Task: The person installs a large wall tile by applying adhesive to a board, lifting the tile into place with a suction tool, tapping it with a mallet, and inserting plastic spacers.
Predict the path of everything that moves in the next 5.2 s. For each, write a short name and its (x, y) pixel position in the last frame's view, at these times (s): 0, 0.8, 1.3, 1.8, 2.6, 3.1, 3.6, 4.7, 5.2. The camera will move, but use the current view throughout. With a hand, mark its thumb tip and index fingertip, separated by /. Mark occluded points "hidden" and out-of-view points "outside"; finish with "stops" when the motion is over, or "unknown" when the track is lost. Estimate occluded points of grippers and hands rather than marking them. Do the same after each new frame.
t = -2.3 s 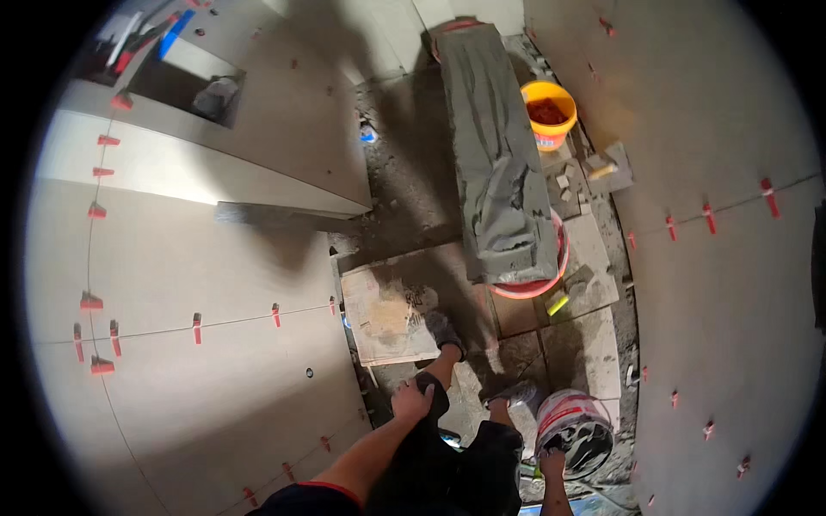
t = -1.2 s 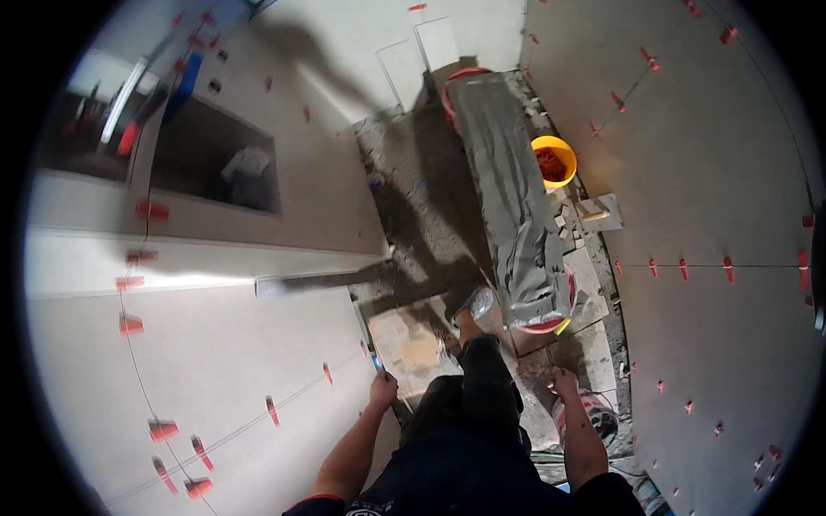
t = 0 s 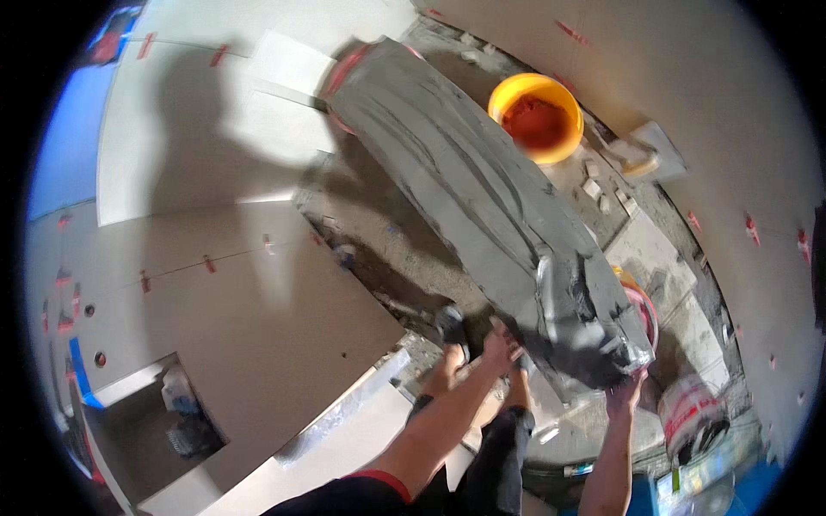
large beige wall tile with adhesive-coated back: (488, 213) (504, 220) (299, 185) hidden (134, 60) (185, 36) (165, 5) hidden hidden
teal suction cup tool: hidden hidden hidden hidden (241, 53) (277, 56) (253, 49) hidden hidden
left hand: (492, 316)/(503, 330) (513, 322)/(535, 332) (399, 327)/(440, 357) (97, 182)/(97, 160) (258, 62)/(255, 63) (295, 48)/(285, 58) (272, 29)/(267, 35) unknown
right hand: (647, 369)/(630, 360) (719, 415)/(685, 394) unknown

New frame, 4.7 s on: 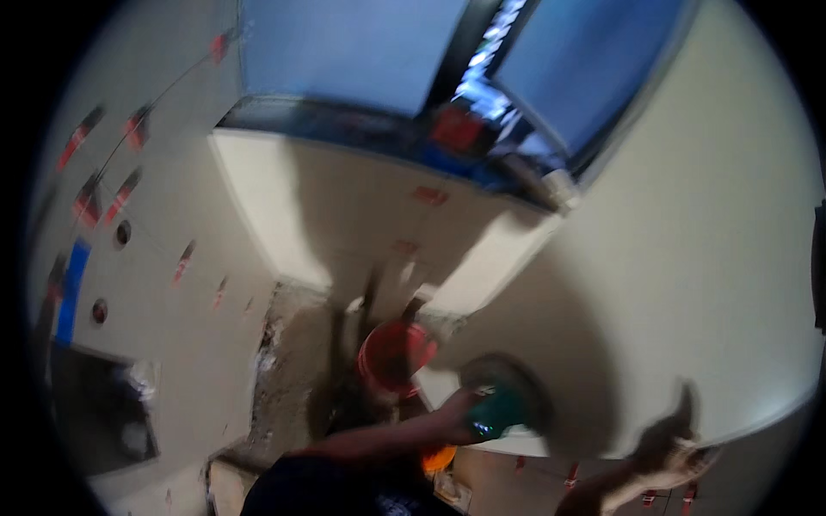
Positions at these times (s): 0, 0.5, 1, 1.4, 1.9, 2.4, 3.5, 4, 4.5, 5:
large beige wall tile with adhesive-coated back: (671, 277) (697, 387) (761, 260) hidden hidden hidden hidden hidden hidden hidden
teal suction cup tool: (501, 402) (588, 444) (661, 322) (702, 258) (753, 192) (759, 90) (769, 87) hidden (765, 72) (759, 79)
left hand: (490, 432)/(500, 416) (572, 477)/(576, 457) (655, 351)/(651, 334) (693, 286)/(703, 266) (757, 204)/(751, 187) (762, 97)/(759, 93) (771, 90)/(765, 89) (766, 73)/(767, 73) (763, 76)/(764, 75) (757, 83)/(756, 81)

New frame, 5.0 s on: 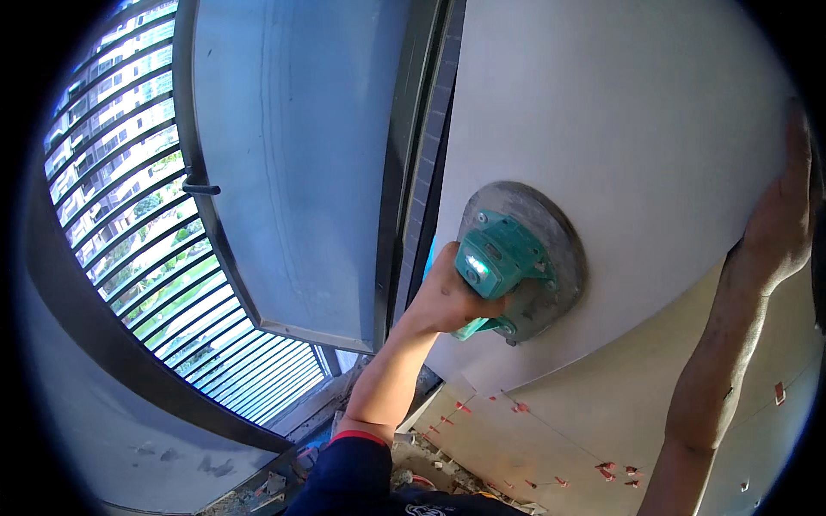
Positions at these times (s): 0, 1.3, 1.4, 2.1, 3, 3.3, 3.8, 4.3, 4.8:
large beige wall tile with adhesive-coated back: (607, 161) (620, 84) (625, 81) (605, 73) (598, 78) (596, 81) (586, 156) (573, 189) (579, 179)
teal suction cup tool: (511, 263) (511, 261) (515, 259) (513, 242) (515, 233) (515, 235) (520, 217) (518, 211) (519, 211)
left hand: (507, 300)/(506, 274) (503, 285)/(508, 258) (505, 284)/(510, 256) (503, 262)/(507, 231) (511, 252)/(515, 220) (512, 250)/(513, 239) (514, 237)/(506, 221) stops

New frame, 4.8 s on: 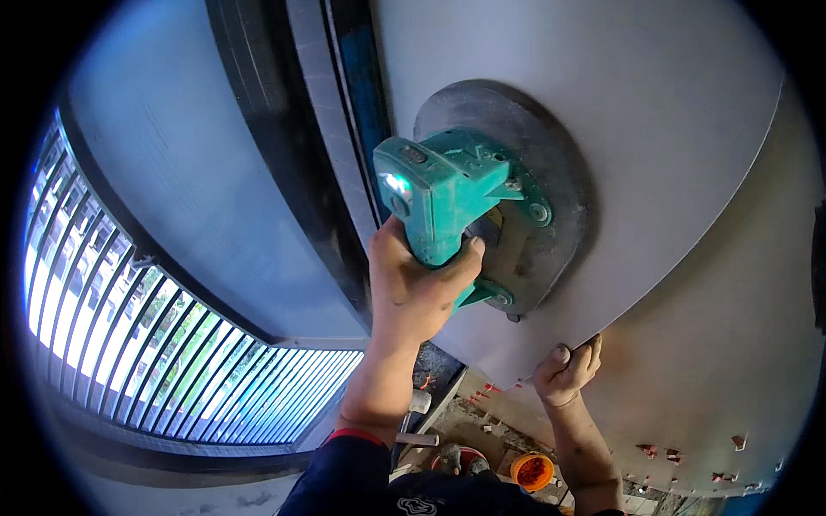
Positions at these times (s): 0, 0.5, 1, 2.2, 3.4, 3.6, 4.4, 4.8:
large beige wall tile with adhesive-coated back: (581, 116) (564, 123) (532, 128) (519, 79) outside outside outside outside
teal suction cup tool: (475, 200) (465, 187) (447, 168) (468, 182) (470, 192) (466, 195) (472, 194) (475, 197)
left hand: (475, 244)/(461, 224) (470, 235)/(454, 215) (465, 212)/(451, 185) (477, 213)/(461, 203) (469, 226)/(462, 206) (467, 236)/(462, 210) (470, 253)/(467, 211) (469, 257)/(469, 219)
right hand: (562, 342)/(567, 341) (555, 332)/(564, 334) (549, 312)/(565, 329) (480, 374)/(498, 374) (499, 349)/(520, 342) (559, 298)/(584, 308) unknown

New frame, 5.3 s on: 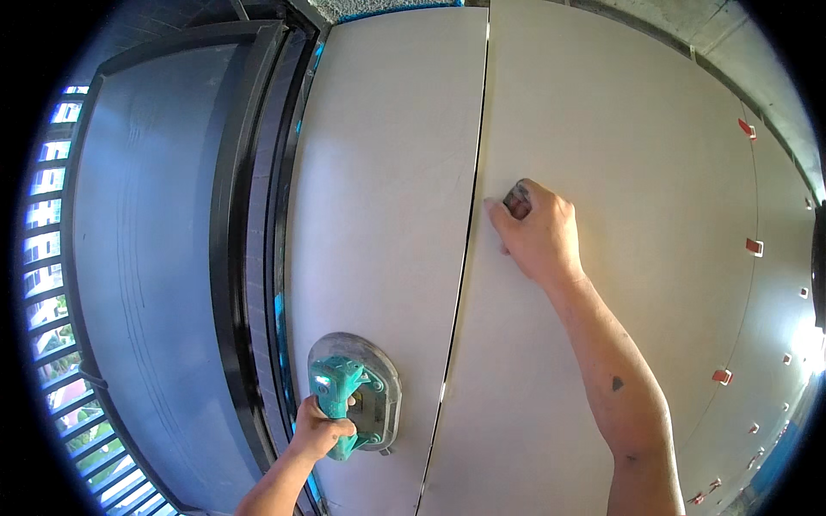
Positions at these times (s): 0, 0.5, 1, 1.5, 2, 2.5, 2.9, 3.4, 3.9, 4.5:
right hand: (494, 206)/(512, 216) (490, 200)/(504, 206) (500, 207)/(505, 210) (433, 277)/(475, 272) (434, 272)/(471, 273) (453, 250)/(482, 259) (504, 195)/(511, 180) (504, 176)/(512, 169) (503, 192)/(508, 191) (481, 190)/(500, 189)

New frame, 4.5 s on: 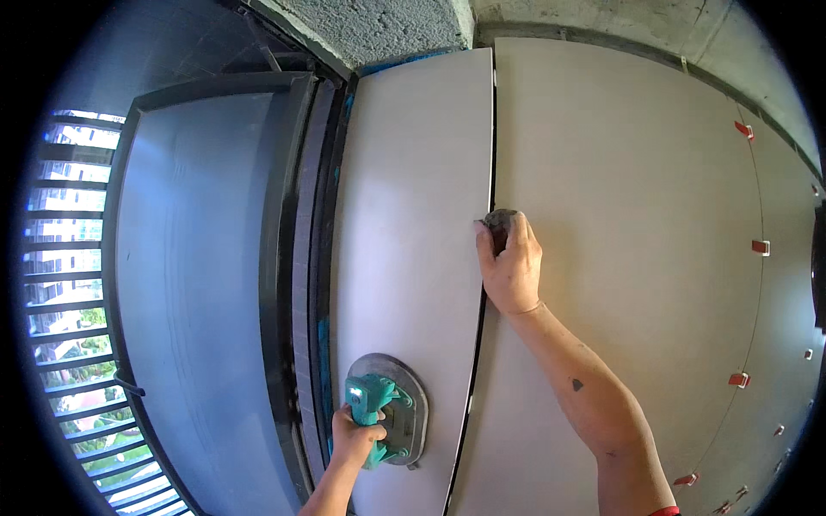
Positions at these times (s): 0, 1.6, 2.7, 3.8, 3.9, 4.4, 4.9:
large beige wall tile with adhesive-coated back: (410, 258) (411, 342) (415, 282) (411, 277) (412, 275) (411, 270) (410, 266)

